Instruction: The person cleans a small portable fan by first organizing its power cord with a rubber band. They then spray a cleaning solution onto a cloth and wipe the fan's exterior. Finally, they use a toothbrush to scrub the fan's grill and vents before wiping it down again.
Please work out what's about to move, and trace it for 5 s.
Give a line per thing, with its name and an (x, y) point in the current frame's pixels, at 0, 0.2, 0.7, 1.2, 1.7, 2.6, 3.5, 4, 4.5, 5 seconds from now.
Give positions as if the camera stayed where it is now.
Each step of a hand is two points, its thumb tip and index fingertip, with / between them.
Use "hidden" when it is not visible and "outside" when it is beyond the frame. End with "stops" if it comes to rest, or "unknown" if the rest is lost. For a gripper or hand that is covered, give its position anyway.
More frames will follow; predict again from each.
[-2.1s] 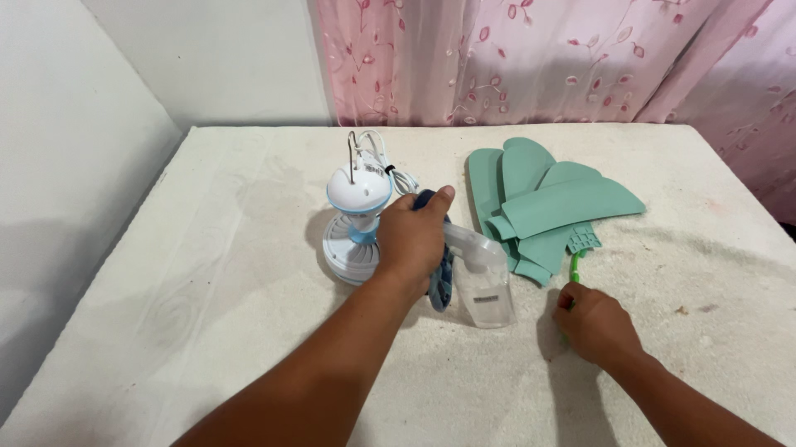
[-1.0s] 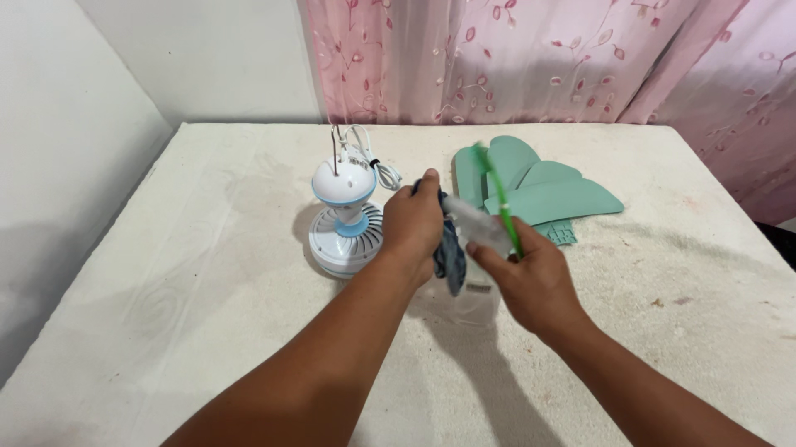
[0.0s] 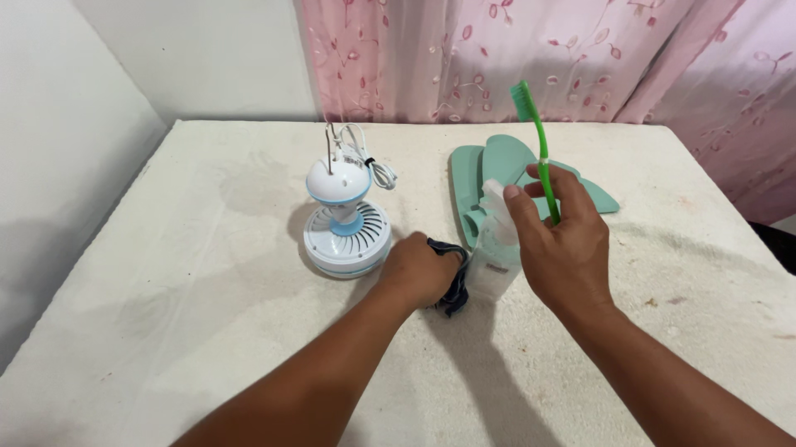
green toothbrush: (545, 168) (511, 154) (412, 212) (391, 199) (380, 186) (361, 218) (383, 204) (370, 188) (376, 201) (376, 199)
dark blue patterned cloth: (453, 278) (431, 292) stops
white and blue fan body with cord: (345, 219) (345, 219) (345, 219) (324, 210) (317, 206) (315, 213) (305, 212) stops
left hand: (456, 257)/(425, 256) (427, 221)/(400, 201) (358, 149)/(322, 142) (323, 156)/(334, 159) (320, 151)/(338, 163) (312, 157)/(337, 165) (329, 171)/(325, 163) (331, 176)/(321, 164) (332, 176)/(323, 164) (344, 190)/(323, 164)
right hand: (511, 190)/(529, 173) (503, 178)/(497, 172) (420, 223)/(417, 221) (393, 206)/(400, 204) (382, 190)/(392, 190) (361, 226)/(370, 219) (383, 211)/(388, 213) (369, 193)/(380, 197) (376, 206)/(386, 209) (374, 205)/(386, 205)

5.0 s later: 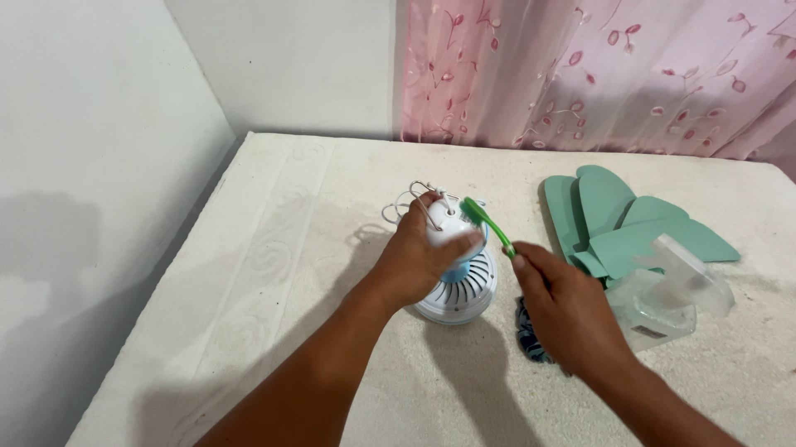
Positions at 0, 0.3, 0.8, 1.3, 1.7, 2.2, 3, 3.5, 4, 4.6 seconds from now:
green toothbrush: (509, 247) (490, 256) (497, 251) (515, 240) (508, 254) (504, 262) (508, 249) (511, 259) stops
left hand: (479, 237)/(436, 200) (485, 256)/(436, 193) (485, 259)/(434, 197) (487, 260)/(437, 198) (478, 268)/(438, 195) (473, 270)/(437, 192) (479, 251)/(432, 193) (485, 261)/(432, 198) (479, 264)/(436, 202) (478, 260)/(434, 202)
right hand: (514, 257)/(515, 253) (499, 275)/(499, 260) (503, 262)/(503, 247) (520, 254)/(520, 245) (511, 274)/(513, 260) (513, 280)/(508, 265) (516, 260)/(497, 267) (515, 271)/(504, 271) (514, 267)/(500, 266) (514, 268)/(499, 276)

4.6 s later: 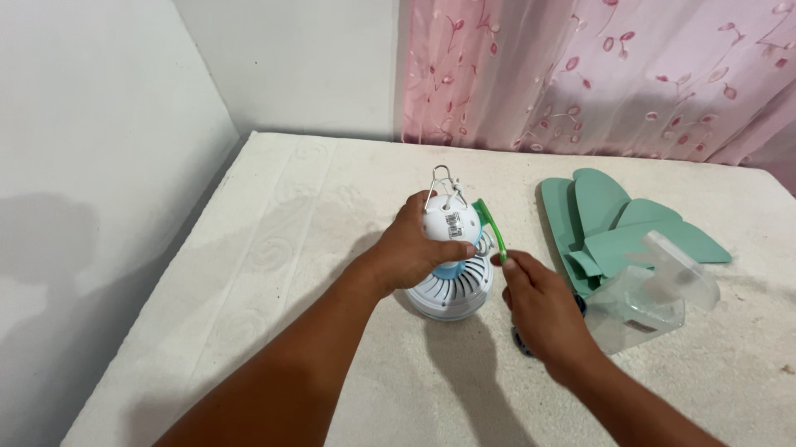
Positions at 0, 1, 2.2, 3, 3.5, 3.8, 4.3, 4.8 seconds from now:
green toothbrush: (502, 251) (503, 243) (478, 267) (506, 259) (502, 251) (507, 269) (497, 237) (499, 247)
left hand: (473, 253)/(432, 198) (474, 256)/(432, 195) (464, 276)/(435, 191) (467, 269)/(430, 192) (466, 270)/(429, 192) (480, 259)/(427, 198) (477, 255)/(428, 195) (468, 251)/(428, 193)
right hand: (508, 262)/(494, 270) (509, 254)/(509, 245) (490, 285)/(488, 264) (509, 272)/(492, 277) (509, 259)/(489, 268) (511, 279)/(493, 290) (504, 246)/(487, 259) (505, 252)/(490, 266)

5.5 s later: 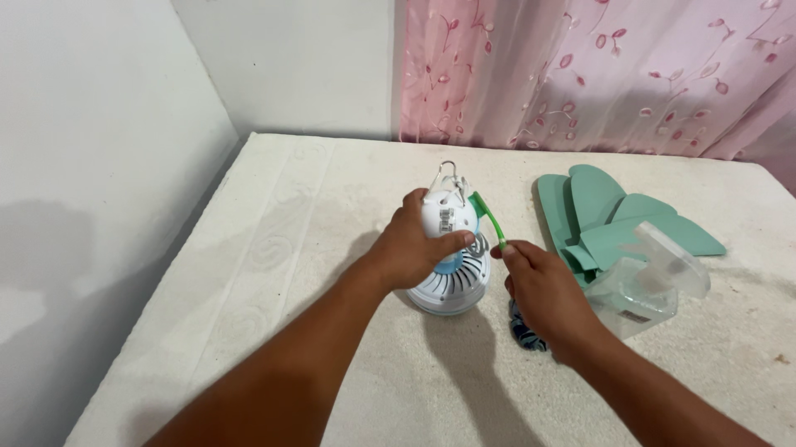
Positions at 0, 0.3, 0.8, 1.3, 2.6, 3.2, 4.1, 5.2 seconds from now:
green toothbrush: (501, 240) (509, 255) (499, 235) (503, 255) (505, 269) (497, 238) (509, 226) (490, 210)
left hand: (472, 238)/(424, 193) (472, 242)/(425, 192) (465, 249)/(427, 192) (465, 249)/(429, 192) (467, 242)/(428, 191) (467, 246)/(428, 193) (469, 251)/(433, 190) (491, 187)/(460, 172)
right hand: (507, 248)/(490, 261) (517, 258)/(499, 275) (504, 242)/(493, 257) (508, 259)/(496, 275) (508, 276)/(490, 295) (501, 240)/(487, 264) (520, 231)/(512, 244) (496, 226)/(496, 206)

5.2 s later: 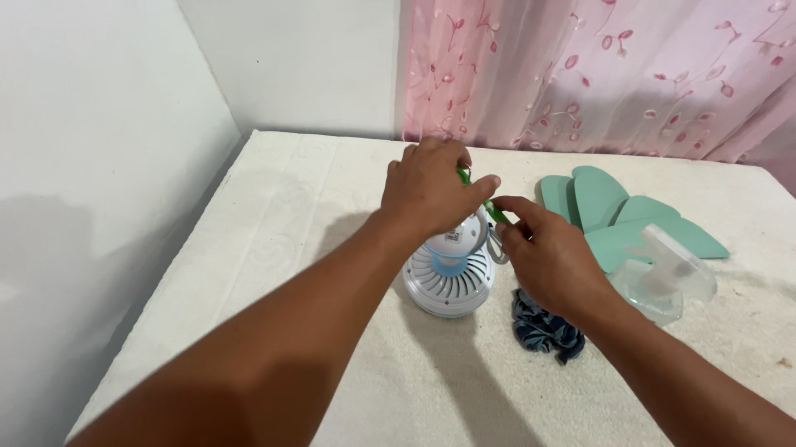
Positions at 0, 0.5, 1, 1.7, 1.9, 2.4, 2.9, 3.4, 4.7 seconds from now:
green toothbrush: (493, 210) (498, 218) (514, 253) (518, 202) (527, 196) (498, 215) (503, 194) (478, 187) (500, 217)
left hand: (493, 187)/(462, 173) (491, 166)/(483, 175) (470, 152)/(469, 159) (468, 153)/(477, 188) (462, 148)/(466, 180) (507, 196)/(444, 153) (461, 187)/(450, 176) (461, 175)/(464, 195) (431, 174)/(441, 174)
right hand: (499, 226)/(498, 206) (504, 237)/(502, 221) (521, 255)/(499, 261) (495, 210)/(498, 222) (499, 208)/(506, 206) (477, 226)/(480, 210) (485, 214)/(484, 202) (465, 204)/(454, 199) (479, 226)/(478, 217)

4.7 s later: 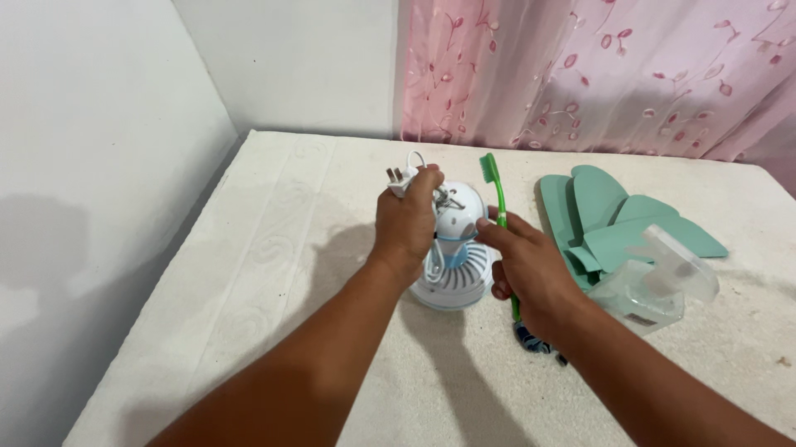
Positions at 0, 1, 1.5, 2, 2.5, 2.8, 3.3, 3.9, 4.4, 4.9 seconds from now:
green toothbrush: (502, 219) (489, 224) (488, 216) (491, 259) (507, 249) (504, 257) (494, 261) (491, 217) (490, 232) (519, 242)
left hand: (433, 174)/(443, 174) (420, 189)/(348, 166) (446, 183)/(437, 183) (464, 208)/(426, 186) (468, 221)/(432, 192) (469, 222)/(431, 191) (467, 219)/(427, 188) (474, 233)/(429, 198) stops
right hand: (481, 227)/(481, 218) (494, 235)/(492, 231) (496, 222)/(486, 225) (495, 267)/(479, 278) (511, 258)/(495, 274) (504, 263)/(487, 278) (498, 271)/(484, 282) (493, 226)/(492, 230) (492, 247)/(495, 239) (520, 248)/(510, 261)

